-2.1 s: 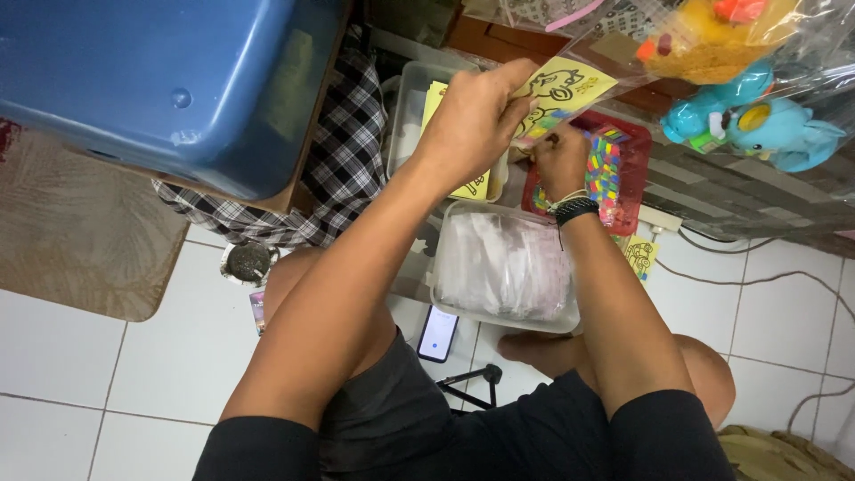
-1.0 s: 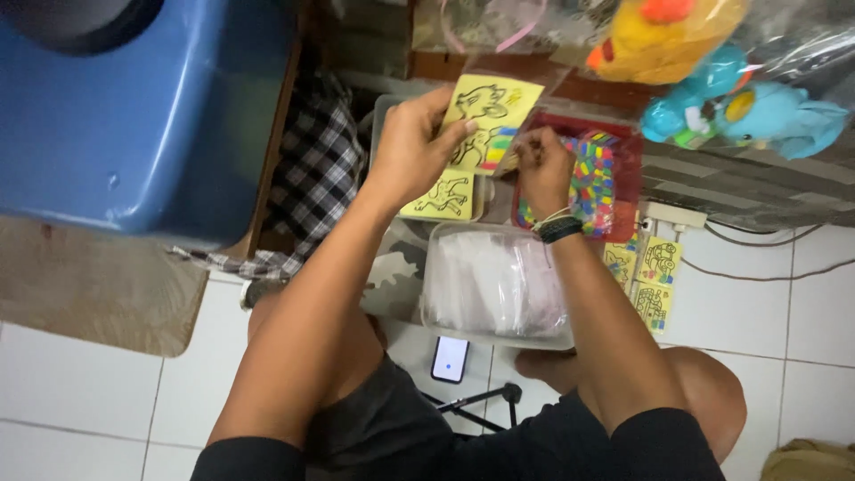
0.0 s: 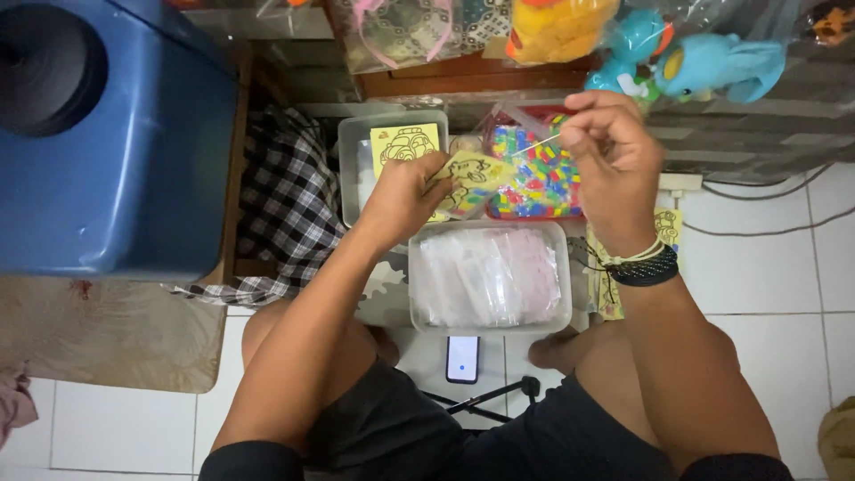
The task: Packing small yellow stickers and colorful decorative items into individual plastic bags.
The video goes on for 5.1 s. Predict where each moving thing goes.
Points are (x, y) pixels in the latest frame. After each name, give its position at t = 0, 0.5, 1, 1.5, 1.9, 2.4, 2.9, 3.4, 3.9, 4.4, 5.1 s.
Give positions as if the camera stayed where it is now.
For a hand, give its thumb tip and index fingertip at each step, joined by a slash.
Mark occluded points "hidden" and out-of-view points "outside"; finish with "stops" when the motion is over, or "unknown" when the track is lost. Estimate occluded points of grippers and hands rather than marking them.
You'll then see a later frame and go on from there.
bagged yellow deer sticker with colorful pieces: (470, 183) (486, 206) (485, 200) (480, 192) (479, 192) (480, 193) (477, 201) (472, 199) (474, 201) (477, 196) (474, 192)
thin wooden toothpick: (536, 144) (498, 176) hidden hidden hidden hidden hidden hidden hidden hidden hidden
left hand: (445, 189)/(450, 172) (474, 212)/(461, 213) (473, 202)/(471, 199) (467, 197)/(465, 197) (469, 198)/(461, 202) (474, 202)/(469, 202) (473, 187)/(480, 173) (462, 169)/(468, 164) (441, 160)/(444, 130) (478, 177)/(483, 143) (462, 176)/(470, 155)
right hand: (561, 124)/(563, 129) (499, 171)/(503, 164) (521, 157)/(515, 148) (508, 178)/(514, 152) (510, 174)/(514, 155) (509, 175)/(515, 171) (505, 173)/(508, 165) (503, 170)/(502, 174) (509, 163)/(509, 174) (519, 148)/(517, 148) (505, 174)/(505, 151)

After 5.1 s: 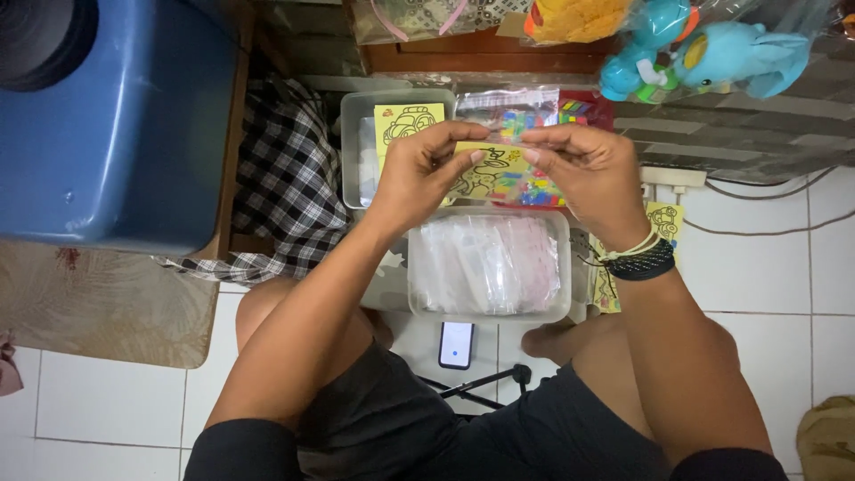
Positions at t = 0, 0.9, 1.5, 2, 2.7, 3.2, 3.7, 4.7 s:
bagged yellow deer sticker with colorful pieces: (490, 174) (485, 175) (489, 171) (494, 171) (495, 158) (579, 158) (675, 215) (608, 284)
left hand: (479, 156)/(489, 133) (482, 156)/(484, 111) (475, 153)/(475, 143) (471, 164)/(467, 158) (466, 147)/(461, 136) (466, 179)/(468, 162) (451, 194)/(459, 185) (460, 252)/(465, 237)
right hand: (524, 156)/(526, 131) (525, 157)/(527, 128) (527, 151)/(528, 143) (535, 138)/(535, 139) (527, 148)/(534, 139) (611, 160)/(617, 153) (697, 224)/(702, 228) (579, 273)/(578, 277)

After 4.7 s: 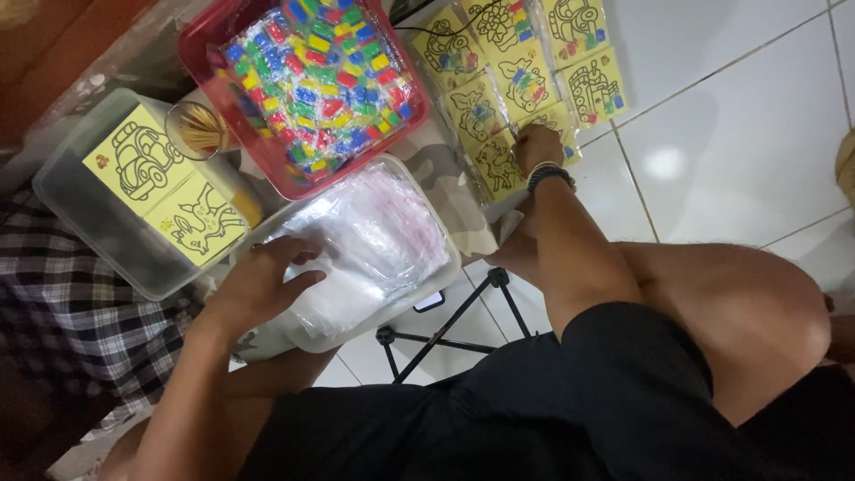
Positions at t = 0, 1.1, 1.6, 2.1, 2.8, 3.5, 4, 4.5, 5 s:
small clear plastic bag: hidden hidden (339, 218) (254, 298) (161, 268) (152, 272) outside outside outside
yellow deer sticker card: (199, 219) (199, 219) (199, 219) (199, 219) (199, 219) (199, 219) (199, 219) (235, 242) (239, 240)
left hand: (318, 275)/(319, 248) (341, 256)/(322, 240) (340, 231)/(333, 218) (259, 301)/(270, 295) (177, 331)/(151, 275) (182, 288)/(169, 278) outside outside outside
right hand: (516, 142)/(519, 146) (499, 140)/(501, 120) (436, 101)/(422, 68) (265, 349)/(213, 282) (167, 244)/(170, 230) (174, 300)/(142, 262) (229, 243)/(210, 228) (247, 222)/(217, 205) (237, 208)/(225, 206)

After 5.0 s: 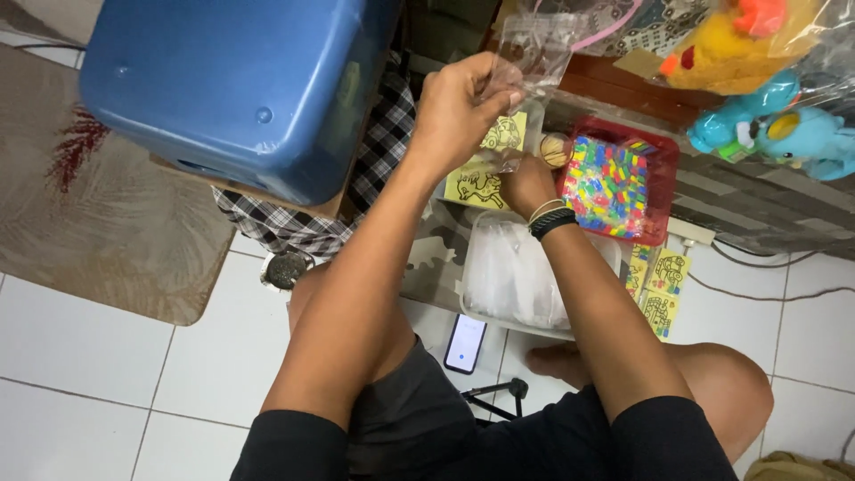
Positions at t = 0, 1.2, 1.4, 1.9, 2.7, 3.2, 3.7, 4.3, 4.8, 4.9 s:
small clear plastic bag: (532, 60) (534, 63) (553, 109) (578, 175) (578, 174) (580, 182) (582, 175) (602, 173) (591, 184) (587, 185)
yellow deer sticker card: (478, 187) (557, 201) (619, 178) (699, 130) (672, 134) (652, 144) (617, 153) (598, 176) (581, 192) (576, 194)
left hand: (515, 98)/(514, 81) (520, 109)/(521, 91) (535, 142)/(539, 123) (568, 193)/(579, 178) (569, 195)/(584, 177) (572, 196)/(576, 184) (570, 183)/(572, 172) (584, 178)/(593, 167) (594, 181)/(608, 164) (596, 182)/(609, 163)
right hand: (506, 174)/(499, 166) (586, 188)/(582, 184) (664, 167)/(663, 168) (761, 140)/(745, 146) (732, 145)/(718, 148) (711, 148)/(703, 148) (672, 156)/(692, 138) (645, 173)/(641, 178) (604, 188)/(618, 171) (599, 190)/(609, 171)

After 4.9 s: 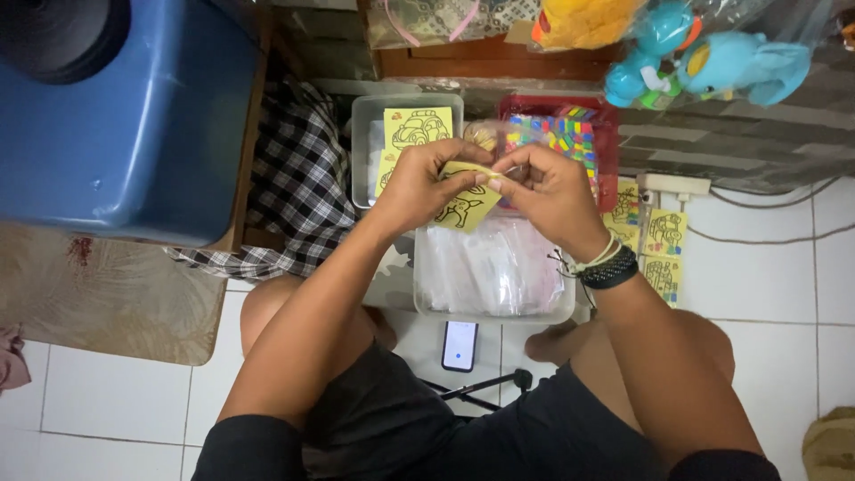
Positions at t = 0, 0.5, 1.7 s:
small clear plastic bag: (478, 183) (487, 174) (460, 125)
yellow deer sticker card: (468, 195) (474, 183) (453, 149)
left hand: (483, 179)/(490, 158) (460, 193)/(469, 164) (441, 160)/(446, 131)
right hand: (494, 185)/(498, 165) (520, 168)/(525, 157) (577, 174)/(582, 170)

